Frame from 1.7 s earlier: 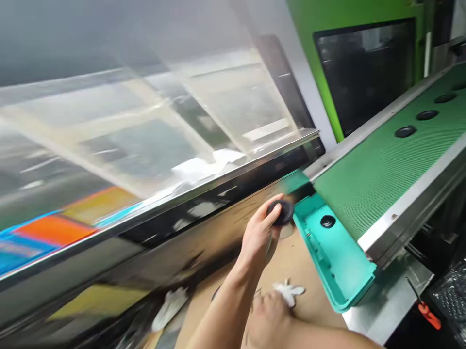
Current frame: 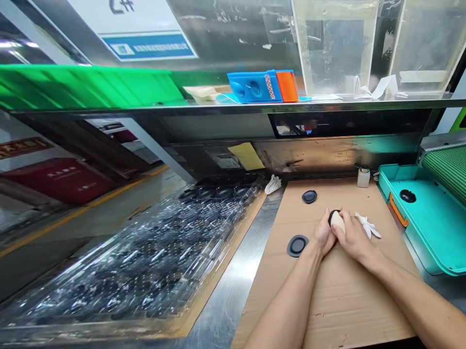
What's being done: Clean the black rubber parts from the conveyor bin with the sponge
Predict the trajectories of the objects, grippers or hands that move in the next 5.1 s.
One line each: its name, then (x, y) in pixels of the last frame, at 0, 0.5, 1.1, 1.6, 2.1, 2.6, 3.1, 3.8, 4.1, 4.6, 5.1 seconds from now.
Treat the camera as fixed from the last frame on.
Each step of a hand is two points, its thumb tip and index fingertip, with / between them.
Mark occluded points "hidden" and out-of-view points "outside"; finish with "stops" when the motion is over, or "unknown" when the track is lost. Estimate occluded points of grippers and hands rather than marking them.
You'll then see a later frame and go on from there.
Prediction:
black rubber disc: (334, 217) (337, 222) (337, 218) (333, 217) (335, 216) (319, 213) (337, 219) (340, 219) (337, 218) (328, 216) (333, 223)
cream half-round sponge: (338, 222) (340, 210) (333, 223) (340, 224) (334, 229) (347, 230) stops
small white cloth: (368, 226) (368, 226) (368, 226) (368, 226) (368, 226) (356, 221) (343, 216) (346, 210) (341, 216) (357, 207) (344, 218)
left hand: (330, 205)/(341, 207) (331, 207)/(343, 210) (330, 209)/(343, 211) (328, 207)/(339, 209) (329, 208)/(339, 212) (310, 204)/(323, 203) (333, 209)/(340, 205) (337, 210)/(344, 212) (332, 210)/(341, 209) (318, 206)/(329, 205) (326, 210)/(342, 220)
right hand: (337, 225)/(337, 214) (339, 216)/(340, 212) (337, 216)/(339, 207) (341, 215)/(341, 212) (338, 220)/(338, 219) (356, 213)/(357, 211) (340, 218)/(336, 216) (346, 213)/(346, 217) (340, 224)/(338, 224) (356, 208)/(353, 205) (344, 216)/(341, 221)

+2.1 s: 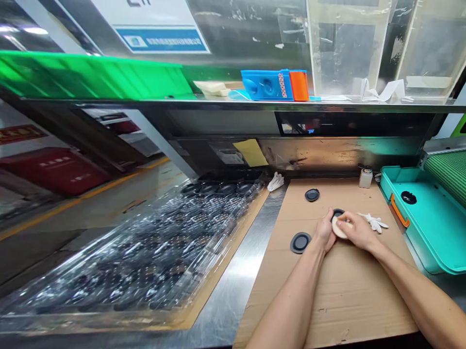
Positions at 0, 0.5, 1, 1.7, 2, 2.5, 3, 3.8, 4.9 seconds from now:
black rubber disc: (339, 215) (323, 212) (341, 218) (344, 219) (340, 217) (332, 215) (337, 222) (345, 232) (335, 223)
cream half-round sponge: (340, 227) (355, 226) stops
small white cloth: (375, 222) (362, 219) (347, 215) (350, 210) (345, 215) (362, 207) (349, 217) hidden hidden
left hand: (333, 207)/(343, 211) (314, 203)/(328, 203) (337, 208)/(344, 204) (342, 210)/(348, 212) (336, 209)/(345, 209) (322, 205)/(333, 204) (330, 209)/(346, 219) (346, 210)/(350, 232) (334, 211)/(349, 223)
right hand: (342, 219)/(341, 218) (359, 213)/(360, 211) (344, 217)/(340, 216) (350, 213)/(349, 217) (344, 223)/(341, 224) (360, 208)/(357, 205) (348, 215)/(345, 220) (348, 224)/(348, 228) (353, 209)/(348, 211)

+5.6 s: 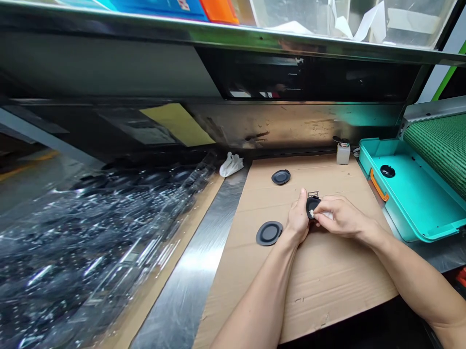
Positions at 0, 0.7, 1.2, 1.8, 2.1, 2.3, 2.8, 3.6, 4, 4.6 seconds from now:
black rubber disc: (313, 208) (311, 207) (307, 203) (309, 194) (310, 196) (310, 201) (323, 242) (278, 178) stops
black rubber disc: (387, 171) (387, 171) (387, 171) (387, 171) (387, 171) (387, 171) (387, 171) (387, 171) (389, 169) (321, 201)
small white cloth: (314, 213) (324, 210) (336, 199) (345, 191) (346, 192) (344, 191) (346, 191) hidden hidden hidden
left hand: (306, 185)/(314, 206) (305, 186)/(320, 200) (296, 186)/(315, 194) (326, 199)/(295, 174) (326, 198)/(293, 173) (324, 195)/(315, 191) (326, 253)/(325, 235) (386, 171)/(385, 161) (393, 179)/(397, 169) (323, 203)/(318, 187)
right hand: (317, 215)/(314, 220) (318, 211)/(316, 214) (333, 195)/(331, 197) (343, 190)/(342, 192) (343, 190)/(342, 192) (343, 190)/(342, 192) (343, 191)/(341, 192) (336, 196)/(335, 192) unknown

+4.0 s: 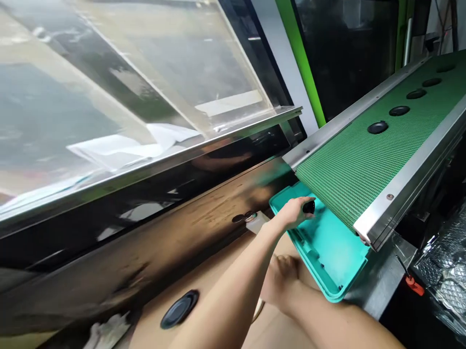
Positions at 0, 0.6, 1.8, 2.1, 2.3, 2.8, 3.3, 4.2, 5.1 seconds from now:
black rubber disc: (309, 207) (198, 342) (209, 328) (208, 329) (199, 332) (186, 339) (220, 345) outside (195, 342)
cream half-round sponge: (257, 309) (257, 309) (214, 322) (219, 320) (230, 307) (244, 315) stops
small white cloth: hidden hidden outside outside outside (233, 301) outside outside outside
left hand: (315, 217)/(316, 201) outside/(193, 320) (192, 326)/(214, 300) (189, 328)/(208, 307) (172, 339)/(190, 319) outside/(195, 313) (183, 331)/(230, 335) (187, 333)/(229, 346) (219, 335)/(152, 333)

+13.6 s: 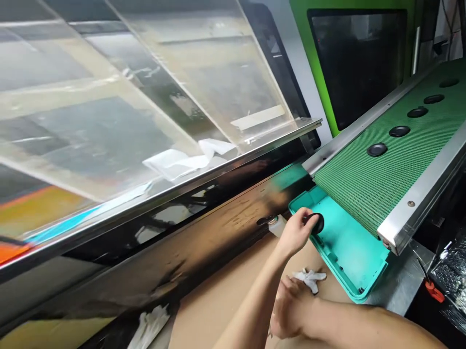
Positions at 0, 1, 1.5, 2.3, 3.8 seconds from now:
black rubber disc: (315, 223) (247, 319) (245, 324) (250, 316) (233, 343)
cream half-round sponge: hidden (254, 297) (259, 308) (256, 332) (261, 327)
small white cloth: (310, 279) (310, 279) (310, 279) (310, 279) (242, 327)
left hand: (317, 219)/(313, 222) (243, 309)/(250, 297) (237, 308)/(253, 295) (245, 307)/(259, 295) (230, 322)/(238, 317)

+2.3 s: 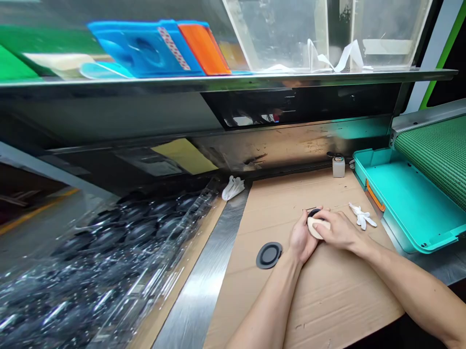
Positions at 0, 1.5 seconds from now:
black rubber disc: (315, 215) (308, 222)
cream half-round sponge: (317, 227) (328, 225)
small white cloth: (362, 216) (322, 215)
left hand: (308, 208)/(321, 207) (303, 210)/(312, 209)
right hand: (321, 218)/(317, 214) (326, 210)/(324, 211)

